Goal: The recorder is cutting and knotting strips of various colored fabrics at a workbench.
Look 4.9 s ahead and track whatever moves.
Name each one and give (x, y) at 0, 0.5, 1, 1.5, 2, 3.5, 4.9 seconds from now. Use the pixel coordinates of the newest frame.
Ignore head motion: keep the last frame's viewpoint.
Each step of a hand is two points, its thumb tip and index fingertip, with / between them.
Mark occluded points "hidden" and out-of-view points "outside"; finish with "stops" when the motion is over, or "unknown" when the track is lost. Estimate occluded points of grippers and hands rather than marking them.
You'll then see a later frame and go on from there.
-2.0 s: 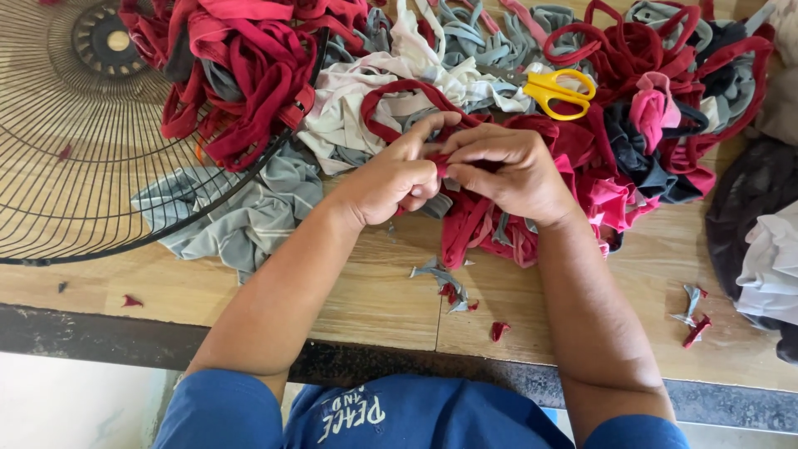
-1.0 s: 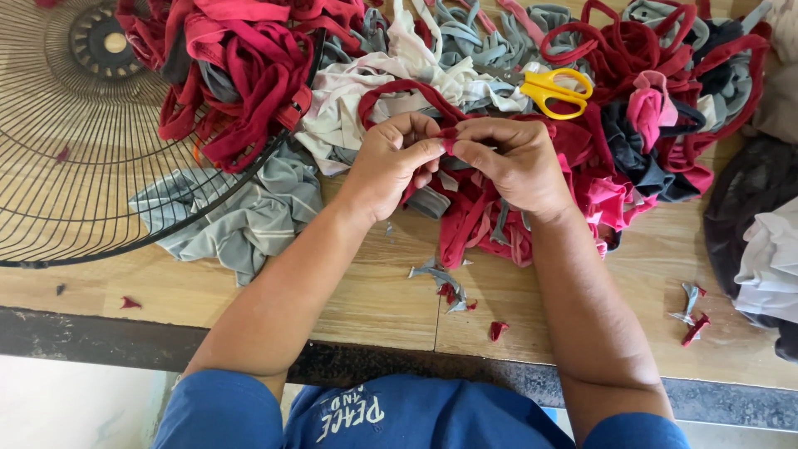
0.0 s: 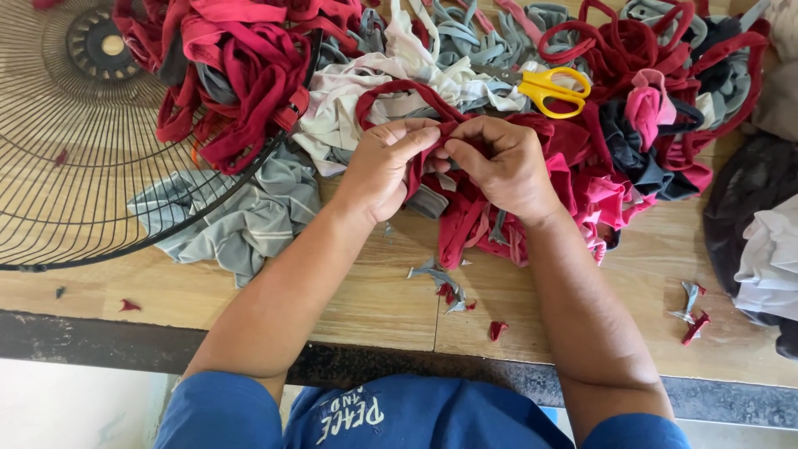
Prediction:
red fabric strip: (444, 135) (444, 139) (448, 144) (443, 156) (445, 158) (444, 152) (443, 136)
left hand: (438, 133)/(442, 129) (444, 137)/(448, 129) (439, 140)/(449, 133) (439, 141)/(447, 132) (439, 153)/(445, 139) (444, 131)/(449, 139) (446, 147)/(446, 126)
right hand: (445, 145)/(443, 146) (448, 143)/(451, 137) (452, 142)/(452, 135) (453, 145)/(453, 139) (453, 154)/(451, 142) (454, 159)/(453, 149) (453, 134)/(456, 130)

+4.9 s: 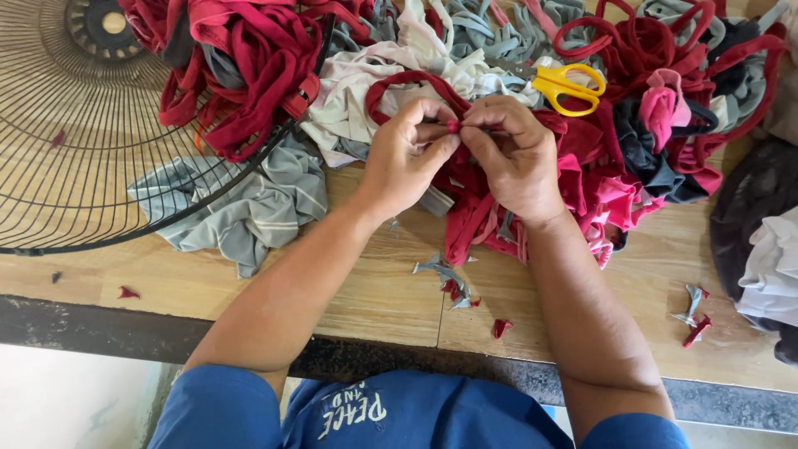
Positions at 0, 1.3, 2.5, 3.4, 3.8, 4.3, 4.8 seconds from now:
red fabric strip: (454, 128) (408, 136) (579, 119) (501, 130) (538, 125) (519, 134) (500, 138)
left hand: (456, 141)/(456, 119) (359, 74)/(363, 70) (375, 87)/(360, 78) (406, 92)/(397, 86) (395, 92)/(385, 86) (413, 111)/(405, 103) (464, 134)/(462, 132)
right hand: (464, 127)/(467, 123) (423, 174)/(427, 140) (772, 83)/(756, 131) (580, 108)/(605, 151) (663, 97)/(662, 126) (646, 98)/(634, 97) (553, 118)/(557, 102)

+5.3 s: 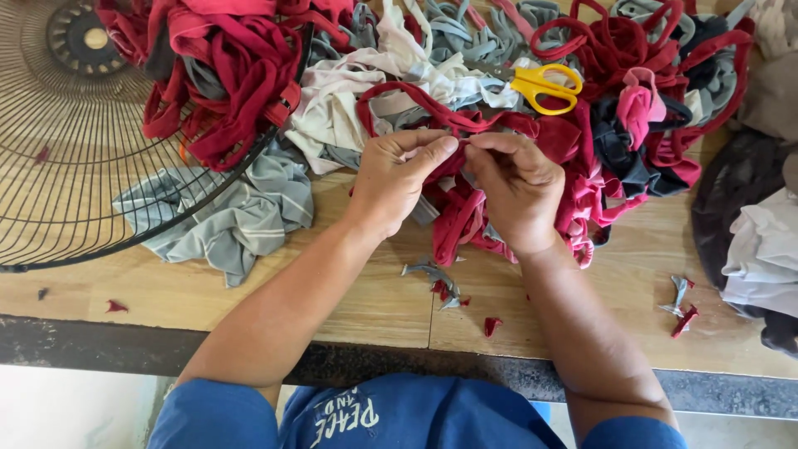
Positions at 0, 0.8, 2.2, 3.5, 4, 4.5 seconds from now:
red fabric strip: (454, 157) (464, 157) (456, 174) (443, 162) (452, 159) (456, 156)
left hand: (452, 146)/(454, 139) (455, 157)/(466, 150) (449, 171)/(461, 162) (439, 143)/(447, 145) (445, 140)/(451, 138) (454, 149)/(463, 136)
right hand: (472, 153)/(476, 144) (469, 162)/(469, 147) (456, 176)/(460, 171) (461, 169)/(456, 164) (469, 163)/(471, 142) (460, 167)/(467, 157)

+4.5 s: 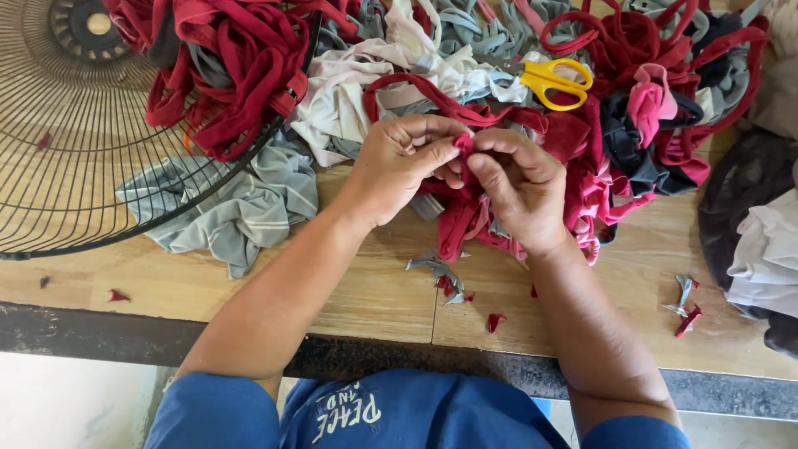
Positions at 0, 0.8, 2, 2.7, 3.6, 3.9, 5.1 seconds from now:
red fabric strip: (463, 150) (460, 155) (447, 153) (482, 120) (479, 153) (476, 152) (459, 155)
left hand: (460, 143)/(470, 129) (457, 134)/(459, 140) (392, 85)/(401, 90) (432, 111)/(399, 47) (464, 153)/(476, 155) (465, 153)/(478, 151) (487, 166)/(488, 148)
right hand: (467, 161)/(474, 151) (456, 166)/(466, 156) (481, 170)/(478, 160) (537, 131)/(528, 123) (459, 160)/(480, 133) (472, 154)/(483, 140) (492, 145)/(487, 146)

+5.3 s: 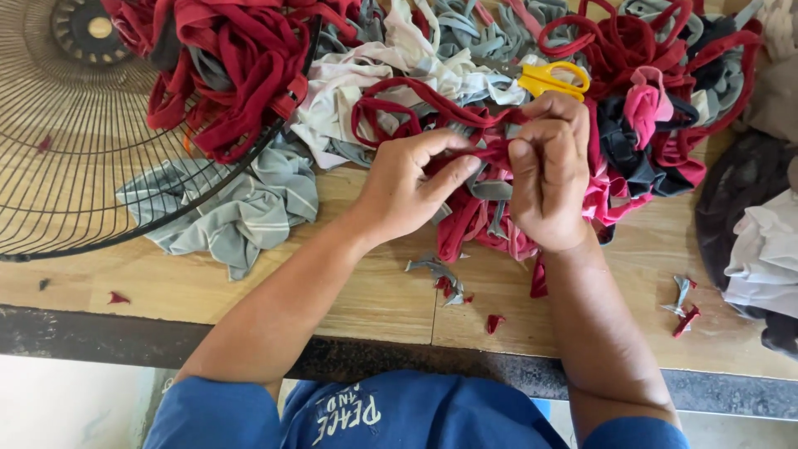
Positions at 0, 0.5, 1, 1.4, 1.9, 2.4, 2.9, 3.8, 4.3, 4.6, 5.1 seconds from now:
red fabric strip: (486, 153) (473, 148) (473, 147) (475, 146) (474, 145) (485, 131) (477, 137) stops
left hand: (480, 157)/(482, 150) (479, 158)/(484, 141) (465, 159)/(470, 148) (466, 154)/(472, 159) (469, 153)/(469, 145) (456, 138)/(453, 139) (461, 146)/(463, 145) (463, 141)/(470, 145) (472, 148)/(474, 153) (472, 142)/(474, 148) (466, 147)/(469, 155)
right hand: (522, 134)/(515, 139) (491, 145)/(492, 152) (478, 153)/(484, 154) (501, 136)/(495, 146) (499, 144)/(499, 134) (515, 135)/(516, 126) (483, 147)/(493, 140) (494, 146)/(510, 141) (507, 136)/(500, 152) (473, 150)/(491, 131) (501, 138)/(503, 139)

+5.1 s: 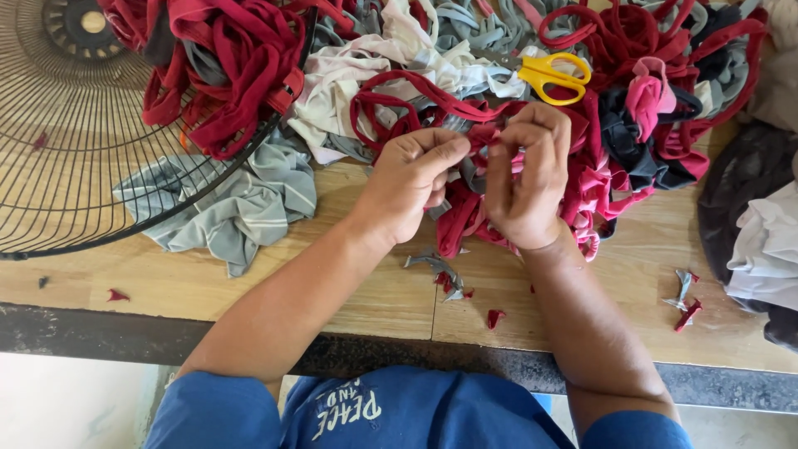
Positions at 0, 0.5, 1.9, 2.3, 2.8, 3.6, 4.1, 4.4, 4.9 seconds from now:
red fabric strip: (481, 136) (473, 134) (465, 155) (464, 162) (454, 168) (475, 144) (460, 129) (474, 143) (494, 147)
left hand: (465, 144)/(468, 152) (461, 142)/(469, 140) (460, 173)/(457, 177) (453, 173)/(456, 181) (462, 173)/(459, 179) (445, 147)/(443, 146) (411, 122)/(405, 127) (467, 164)/(476, 99) (459, 144)/(438, 180)
right hand: (500, 135)/(503, 135) (484, 143)/(481, 144) (478, 161)/(477, 158) (463, 178)/(464, 151) (485, 154)/(480, 166) (506, 144)/(504, 145) (512, 138)/(508, 138) (482, 158)/(476, 160) (535, 109)/(560, 156)

